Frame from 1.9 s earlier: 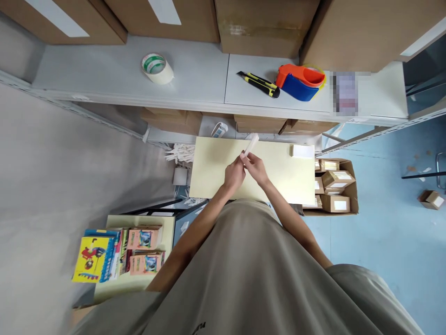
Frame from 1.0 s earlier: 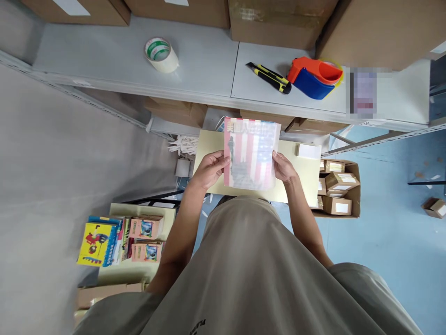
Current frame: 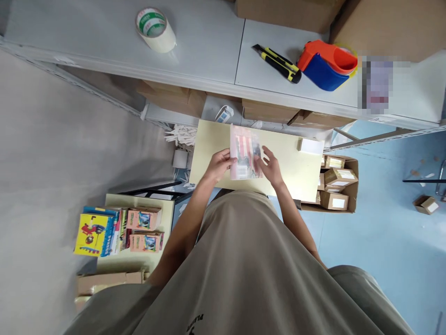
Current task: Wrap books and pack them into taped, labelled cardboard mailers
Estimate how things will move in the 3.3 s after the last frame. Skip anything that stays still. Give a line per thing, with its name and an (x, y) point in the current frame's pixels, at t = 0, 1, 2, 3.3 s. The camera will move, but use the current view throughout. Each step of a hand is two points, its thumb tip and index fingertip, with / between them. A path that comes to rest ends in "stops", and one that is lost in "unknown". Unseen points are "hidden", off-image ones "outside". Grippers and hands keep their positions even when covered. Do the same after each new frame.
wrapped book with American flag cover: (245, 153) (211, 144) stops
cardboard box with white labels: hidden (62, 295) (62, 295) outside
right hand: (254, 155)/(257, 146) (222, 150)/(220, 153) (222, 152)/(225, 147) (151, 294)/(154, 287)

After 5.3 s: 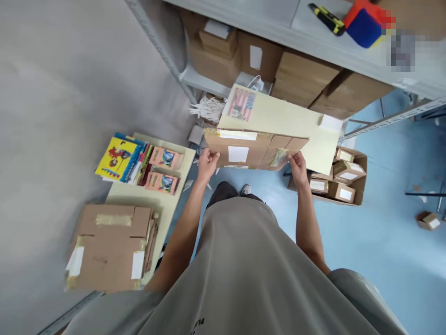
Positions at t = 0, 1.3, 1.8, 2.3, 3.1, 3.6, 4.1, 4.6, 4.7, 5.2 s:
cardboard box with white labels: (252, 150) (297, 98) (311, 99) (312, 102) (310, 101) (308, 103) (324, 86) stops
orange and blue tape dispenser: (367, 22) (367, 22) (367, 22) (367, 22) (367, 22) (367, 22) (367, 22) (355, 27) (355, 28) (352, 54)
left hand: (220, 152)/(215, 152) (278, 100)/(278, 103) (283, 105)/(277, 108) (278, 107)/(272, 108) (281, 112)/(282, 99) (279, 110)/(281, 109) (301, 71)/(302, 71) (362, 22)/(369, 19) (359, 28)/(366, 26) (332, 73)/(325, 74)
right hand: (288, 154)/(288, 154) (319, 120)/(306, 123) (326, 107)/(315, 111) (333, 114)/(326, 113) (323, 117)/(324, 114) (324, 116)/(319, 121) (355, 75)/(348, 79) (345, 34)/(353, 28) (346, 35)/(353, 30) (342, 59)/(338, 70)

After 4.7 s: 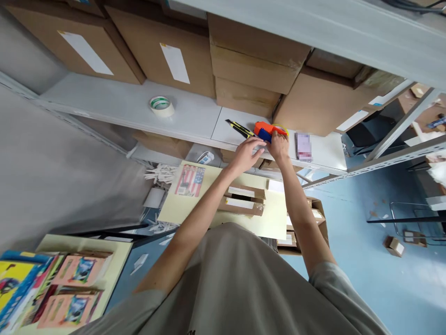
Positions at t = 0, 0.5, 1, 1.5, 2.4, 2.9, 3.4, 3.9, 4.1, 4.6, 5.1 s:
cardboard box with white labels: (242, 199) (242, 199) (242, 199) (242, 199) (242, 199) (221, 194) (229, 195) (229, 197) (232, 200) (239, 199) (242, 199)
orange and blue tape dispenser: (269, 132) (261, 169) (234, 183) (224, 199) (221, 203) (231, 194) (222, 190) (220, 191) (222, 194) (240, 198) (254, 201)
left hand: (262, 149)/(267, 146) (246, 187)/(244, 184) (225, 198)/(226, 198) (203, 181)/(212, 189) (205, 191)/(207, 199) (207, 187)/(208, 194) (223, 190)/(219, 197) (218, 189)/(217, 202) (227, 205)/(229, 193) (230, 204)/(233, 195) (229, 205)/(227, 193)
right hand: (263, 138)/(269, 132) (251, 178)/(256, 175) (224, 192)/(234, 191) (216, 208)/(233, 204) (211, 209)/(228, 207) (217, 198)/(240, 202) (210, 196)/(232, 196) (208, 196)/(229, 198) (210, 199)/(232, 200) (229, 201)/(251, 204) (249, 206)/(263, 207)

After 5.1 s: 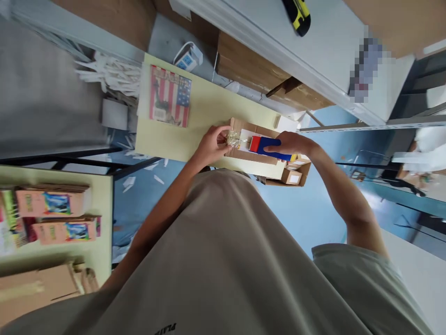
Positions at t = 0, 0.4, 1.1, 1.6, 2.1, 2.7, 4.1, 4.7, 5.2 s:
cardboard box with white labels: (251, 141) (249, 141) (242, 145) (239, 144) (241, 143) (246, 143) (252, 144) (254, 140) (238, 131)
orange and blue tape dispenser: (269, 147) (269, 149) (304, 159) (295, 158) (284, 155) (285, 150) (334, 37) stops
left hand: (232, 145)/(230, 130) (229, 132)/(227, 133) (218, 137)/(218, 137) (214, 137)/(215, 135) (218, 133)/(217, 135) (224, 128)/(217, 120) (229, 138)/(219, 130) (230, 132)/(226, 132) (208, 149)/(209, 148)
right hand: (262, 152)/(277, 155) (263, 152)/(270, 150) (300, 163)/(308, 165) (292, 162)/(298, 163) (284, 158)/(289, 159) (284, 155)/(287, 156) (270, 143)/(285, 135) (279, 151)/(277, 145) (260, 156)/(256, 157)

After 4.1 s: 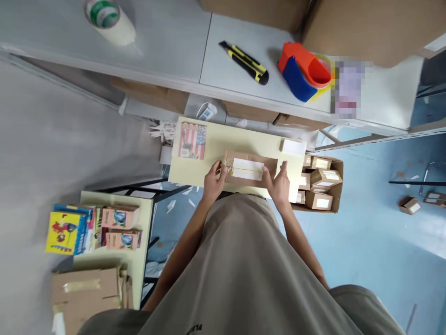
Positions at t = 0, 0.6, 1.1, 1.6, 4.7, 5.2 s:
wrapped book with American flag cover: (192, 140) (192, 140) (192, 140) (192, 140) (254, 139) (248, 153)
cardboard box with white labels: (249, 169) (249, 166) (242, 158) (242, 158) (246, 155) (246, 155)
left hand: (226, 166)/(222, 160) (223, 161)/(224, 161) (217, 175)/(219, 174) (216, 145)/(221, 149) (221, 125)/(226, 126) (239, 152)/(245, 152)
right hand: (263, 167)/(284, 157) (275, 174)/(276, 168) (264, 180)/(262, 180) (272, 158)/(267, 160) (268, 137)/(270, 118) (258, 152)/(255, 150)

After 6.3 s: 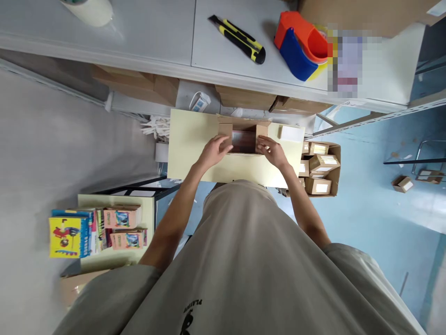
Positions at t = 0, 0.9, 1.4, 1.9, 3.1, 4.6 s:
cardboard box with white labels: (243, 138) (243, 142) (243, 141) (246, 144) (248, 149) (248, 149)
orange and blue tape dispenser: (302, 46) (302, 46) (302, 46) (302, 46) (301, 43) (232, 175)
left hand: (231, 148)/(230, 139) (223, 143)/(223, 135) (222, 137)/(222, 136) (223, 141)/(223, 138) (278, 96)/(279, 95) (216, 160)/(219, 164)
right hand: (259, 148)/(255, 140) (265, 145)/(262, 137) (264, 143)/(262, 139) (268, 147)/(267, 142) (290, 55)/(291, 49) (227, 184)/(237, 180)

